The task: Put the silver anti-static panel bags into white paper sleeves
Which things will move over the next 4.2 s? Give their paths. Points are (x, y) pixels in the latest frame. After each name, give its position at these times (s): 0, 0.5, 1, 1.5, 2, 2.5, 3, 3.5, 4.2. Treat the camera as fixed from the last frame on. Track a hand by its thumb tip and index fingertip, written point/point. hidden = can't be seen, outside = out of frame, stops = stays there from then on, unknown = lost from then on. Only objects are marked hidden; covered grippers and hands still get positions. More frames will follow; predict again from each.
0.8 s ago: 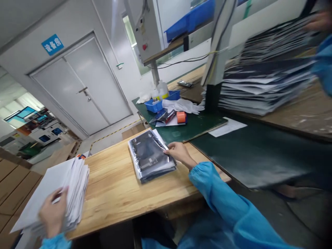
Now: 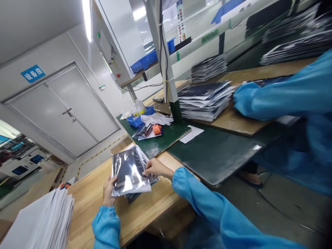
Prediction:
silver anti-static panel bag: (129, 172) (124, 200) (145, 221) outside outside outside outside (108, 229) (99, 218)
white paper sleeve: hidden hidden (107, 215) (96, 216) (98, 221) (97, 234) (90, 244) (86, 214) (69, 214)
left hand: (118, 176)/(116, 174) (107, 207)/(107, 204) (92, 209)/(90, 210) (106, 236)/(108, 237) (98, 245)/(102, 245) outside outside outside (87, 213)/(70, 213)
right hand: (141, 171)/(147, 168) (126, 182)/(128, 180) (147, 195)/(148, 193) (149, 229)/(151, 226) outside (123, 241)/(129, 238) (114, 236)/(121, 231) (114, 219)/(119, 207) (103, 222)/(109, 223)

